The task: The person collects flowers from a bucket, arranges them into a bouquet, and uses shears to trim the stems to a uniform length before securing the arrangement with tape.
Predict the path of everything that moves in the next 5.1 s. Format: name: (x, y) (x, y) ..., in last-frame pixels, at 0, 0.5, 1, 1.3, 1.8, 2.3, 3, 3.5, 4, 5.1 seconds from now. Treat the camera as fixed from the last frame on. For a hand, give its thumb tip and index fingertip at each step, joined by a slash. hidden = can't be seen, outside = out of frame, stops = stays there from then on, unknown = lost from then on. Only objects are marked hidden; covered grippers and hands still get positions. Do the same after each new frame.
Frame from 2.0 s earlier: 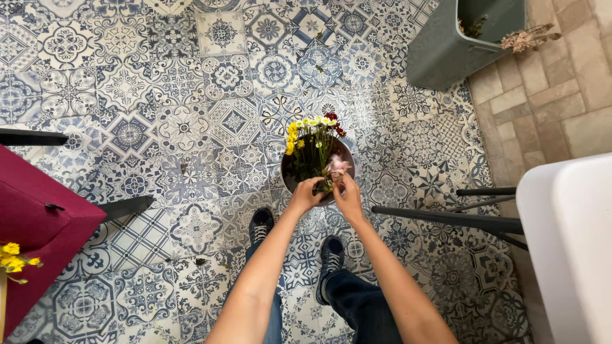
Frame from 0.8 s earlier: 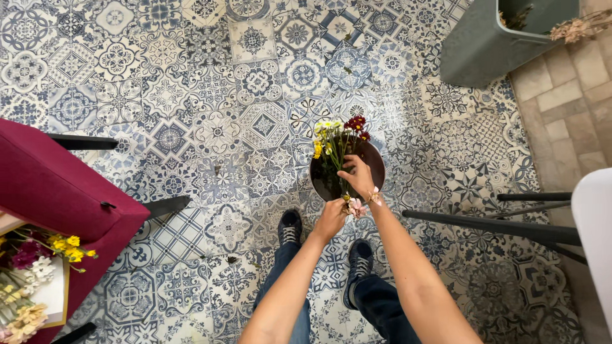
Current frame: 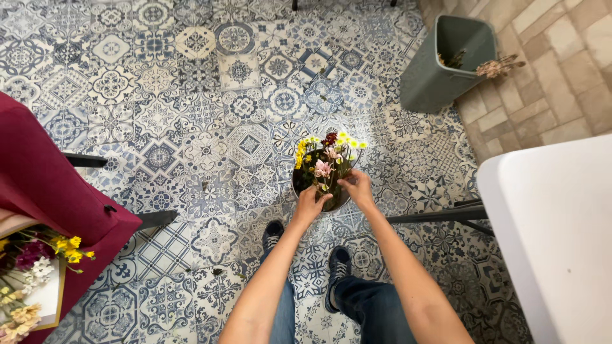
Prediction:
bunch of pink and white flowers: (333, 170) (375, 186) (445, 263) (494, 336) outside outside outside outside outside outside
left hand: (330, 196)/(323, 193) (372, 215)/(355, 215) (430, 298)/(417, 286) outside outside outside outside outside outside outside
right hand: (338, 182)/(342, 178) (367, 209)/(376, 202) (424, 286)/(435, 277) outside/(484, 334) outside outside outside outside outside outside

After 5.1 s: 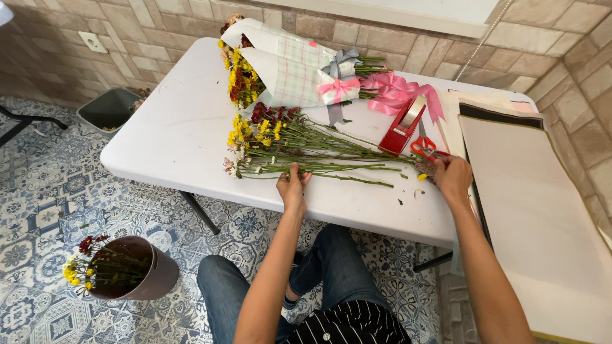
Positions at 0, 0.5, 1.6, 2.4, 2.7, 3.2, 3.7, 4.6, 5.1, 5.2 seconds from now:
bunch of pink and white flowers: (289, 169) (287, 169) (292, 170) (290, 165) (293, 165) (297, 153) (299, 152) (305, 170) (303, 161) (307, 161)
checkered brown cloth: (435, 166) (447, 172) (388, 175) (391, 174) (430, 157) (432, 172) stops
red-handled pruning shears: (435, 157) (418, 196) (417, 206) stops
left hand: (297, 163)/(298, 170) (292, 162)/(296, 171) (298, 164)/(302, 173) (297, 159)/(299, 169) (300, 158)/(301, 168) (308, 148)/(312, 163) (308, 153)/(309, 168) (256, 188)/(258, 187) (225, 209)/(226, 203) (222, 213)/(225, 207)
right hand: (438, 161)/(438, 162) (420, 212)/(423, 217) (389, 171)/(394, 162) (391, 164)/(389, 168) (435, 147)/(440, 151) (354, 163)/(347, 157) (352, 161)/(348, 158) (258, 181)/(255, 180) (269, 174)/(266, 172) (269, 178)/(265, 176)

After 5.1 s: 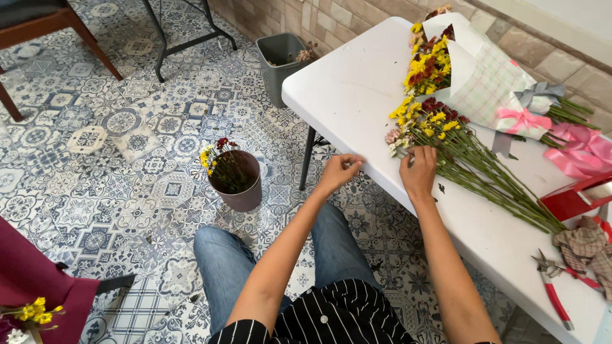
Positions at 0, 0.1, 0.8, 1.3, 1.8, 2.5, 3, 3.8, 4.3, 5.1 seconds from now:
bunch of dark red flowers: (227, 152) (227, 152) (227, 152) (227, 152) (227, 152) (235, 156) (240, 150) (244, 129) (282, 127) (401, 169)
left hand: (361, 165)/(362, 161) (357, 168)/(359, 164) (305, 167)/(309, 165) (242, 178)/(242, 174) (238, 179)/(238, 177) (243, 176)/(239, 172) (240, 173)/(239, 161) (245, 154)/(239, 140) (278, 149)/(274, 136) (425, 198)/(404, 185)
right hand: (410, 157)/(409, 154) (410, 161)/(409, 157) (339, 156)/(340, 161) (256, 162)/(258, 164) (250, 174)/(248, 173) (240, 171)/(242, 163) (241, 167)/(241, 160) (239, 139)/(239, 135) (285, 143)/(285, 141) (407, 191)/(412, 177)

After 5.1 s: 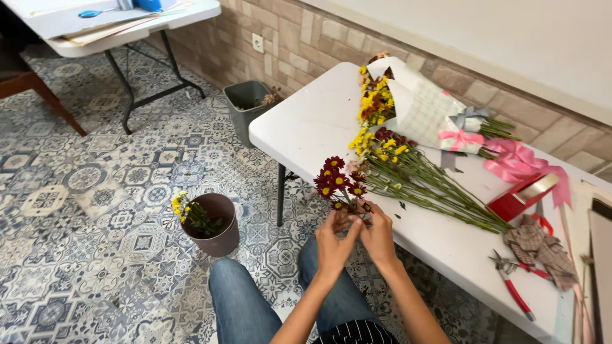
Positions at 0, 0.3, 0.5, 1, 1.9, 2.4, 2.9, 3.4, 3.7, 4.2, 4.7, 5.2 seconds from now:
bunch of dark red flowers: (342, 196) (366, 201) (368, 203) (388, 202) (392, 188) (390, 188) (393, 182) stops
left hand: (363, 219)/(347, 210) (385, 224)/(375, 220) (395, 225)/(384, 222) (399, 207)/(391, 210) (402, 181)/(396, 184) (400, 191)/(402, 198) (404, 185)/(399, 186) (394, 191)/(392, 191) (380, 193)/(382, 191) (326, 195)/(327, 194) (231, 224)/(233, 221) (184, 235)/(186, 232)
right hand: (353, 215)/(355, 202) (382, 225)/(385, 209) (394, 227)/(396, 212) (408, 216)/(417, 201) (447, 199)/(448, 192) (439, 201)/(447, 195) (446, 198)/(453, 195) (426, 195)/(437, 189) (400, 200)/(404, 201) (337, 203)/(339, 202) (238, 226)/(239, 226) (193, 230)/(193, 229)

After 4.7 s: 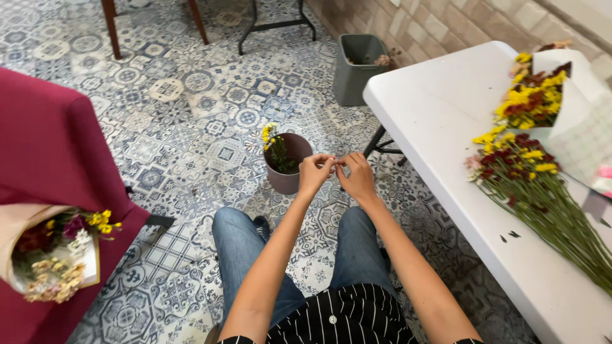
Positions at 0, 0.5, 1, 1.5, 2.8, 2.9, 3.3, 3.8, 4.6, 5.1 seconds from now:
bunch of yellow and white flowers: (274, 147) (274, 147) (274, 147) (283, 146) (293, 148) (294, 145) (303, 145) (328, 133) (389, 149) (472, 170)
left hand: (333, 160)/(335, 158) (280, 154)/(281, 153) (275, 149)/(276, 149) (292, 156)/(282, 162) (294, 147)/(289, 146) (295, 144)/(291, 143) (303, 144)/(298, 146) (322, 131)/(319, 131) (395, 150)/(386, 153) (485, 177)/(456, 183)
right hand: (338, 165)/(339, 165) (289, 154)/(290, 153) (290, 153)/(290, 152) (291, 155)/(292, 144) (298, 154)/(299, 150) (299, 151)/(297, 144) (307, 153)/(307, 152) (330, 139)/(330, 145) (389, 155)/(396, 166) (469, 182)/(471, 197)

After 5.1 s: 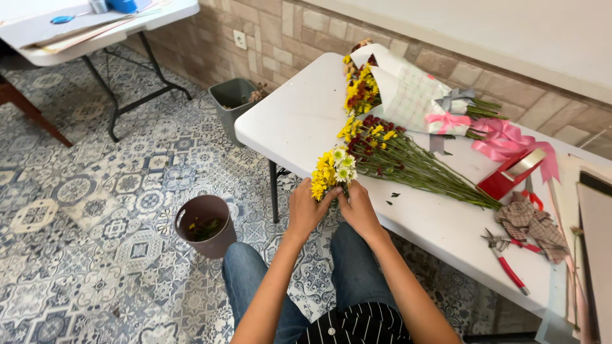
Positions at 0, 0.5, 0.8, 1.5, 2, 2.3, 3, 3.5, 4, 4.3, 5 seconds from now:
bunch of yellow and white flowers: (333, 179) (378, 161) (380, 159) (387, 174) (398, 175) (400, 172) stops
checkered brown cloth: (531, 225) (531, 225) (531, 225) (531, 225) (531, 225) (531, 225) (552, 205) (497, 218) (500, 210) (496, 217) (503, 216)
left hand: (340, 183)/(323, 198) (395, 175)/(377, 187) (401, 172)/(392, 174) (385, 164)/(380, 164) (398, 181)/(380, 190) (398, 182)/(390, 186) (416, 189)/(429, 170) stops
right hand: (339, 188)/(346, 201) (389, 177)/(387, 166) (397, 170)/(398, 159) (440, 230)/(445, 210) (474, 206)/(467, 204) (472, 210)/(467, 209) (547, 210)/(563, 208) (481, 217)/(483, 209) (486, 204)/(499, 192) (468, 208)/(476, 198) (484, 223)/(484, 202)

